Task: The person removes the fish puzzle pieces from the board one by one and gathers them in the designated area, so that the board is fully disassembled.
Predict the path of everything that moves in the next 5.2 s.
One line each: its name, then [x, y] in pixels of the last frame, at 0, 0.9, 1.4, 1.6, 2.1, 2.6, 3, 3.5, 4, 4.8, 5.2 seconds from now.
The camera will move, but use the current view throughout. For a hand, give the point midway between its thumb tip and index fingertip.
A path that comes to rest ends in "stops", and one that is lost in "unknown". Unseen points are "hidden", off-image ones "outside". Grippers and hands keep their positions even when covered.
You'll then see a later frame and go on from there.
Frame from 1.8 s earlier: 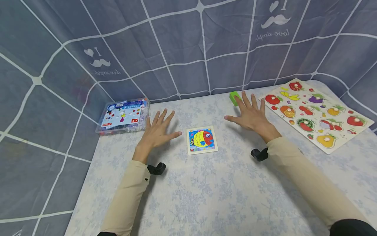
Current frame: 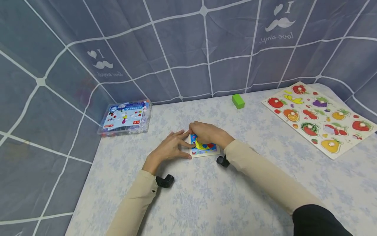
blue corner puzzle piece: [194, 138] [194, 138] [193, 136] [193, 136] [210, 133] [224, 132] [224, 132] [224, 133] [224, 133] hidden hidden
right hand: [193, 137] [192, 137] [189, 135] [190, 135] [208, 132] [221, 130] [222, 130] [223, 131] [223, 130] [196, 136] [196, 137]

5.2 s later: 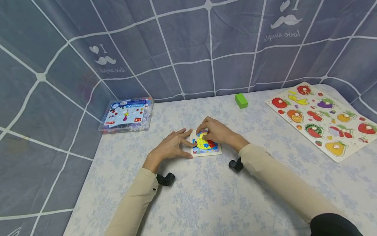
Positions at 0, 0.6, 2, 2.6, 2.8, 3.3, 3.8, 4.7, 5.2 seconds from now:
blue and yellow edge puzzle piece: [203, 134] [203, 134] [227, 130] [238, 129] [238, 130] [237, 130] [237, 131] [239, 131] [241, 131]
right hand: [198, 137] [198, 136] [225, 129] [236, 129] [236, 129] [236, 128] [235, 129] [213, 129] [206, 133]

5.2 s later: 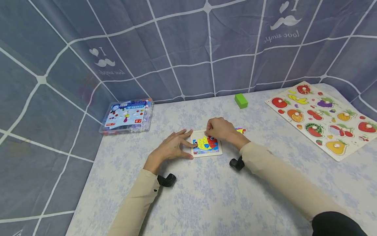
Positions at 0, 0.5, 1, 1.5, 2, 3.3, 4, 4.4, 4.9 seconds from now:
fish eye corner puzzle piece: [212, 138] [212, 138] [212, 138] [212, 138] [211, 135] [252, 128] stops
right hand: [206, 133] [207, 132] [207, 131] [206, 132] [208, 133] [250, 127] stops

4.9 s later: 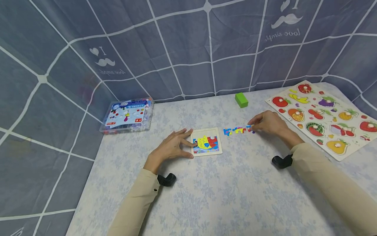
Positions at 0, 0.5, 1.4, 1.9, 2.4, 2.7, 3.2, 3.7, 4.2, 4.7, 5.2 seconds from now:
fish tail puzzle piece: [199, 143] [199, 143] [199, 143] [199, 143] [199, 143] [199, 143] [198, 143] [201, 138] [219, 139] [229, 140] [230, 141]
right hand: [249, 127] [249, 123] [196, 141] [196, 142] [196, 142] [197, 142] [197, 145] [198, 138] [216, 139] [228, 139] [228, 141]

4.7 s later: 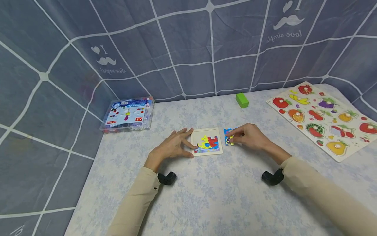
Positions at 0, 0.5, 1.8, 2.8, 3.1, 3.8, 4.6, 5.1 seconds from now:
yellow fish body puzzle piece: [207, 142] [207, 142] [207, 142] [207, 142] [207, 142] [205, 140] [205, 140] [224, 140]
right hand: [228, 139] [229, 141] [226, 136] [204, 139] [204, 139] [204, 138] [203, 136] [223, 136]

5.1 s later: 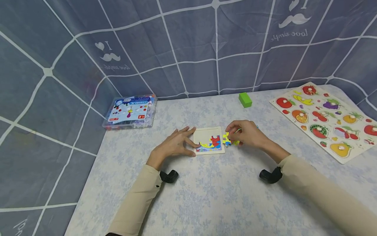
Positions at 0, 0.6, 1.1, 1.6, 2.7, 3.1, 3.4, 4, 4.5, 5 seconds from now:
yellow fish body puzzle piece: [227, 139] [246, 141] [245, 141] [245, 141] hidden hidden hidden hidden [245, 143] [245, 143]
red and blue fish mouth puzzle piece: [216, 140] [216, 140] [216, 140] [216, 140] [216, 140] [217, 140] [217, 141] [218, 137] [244, 139] [258, 139]
right hand: [226, 135] [244, 137] [244, 137] [244, 137] [216, 140] [215, 142] [214, 143] [215, 136] [242, 137] [257, 137]

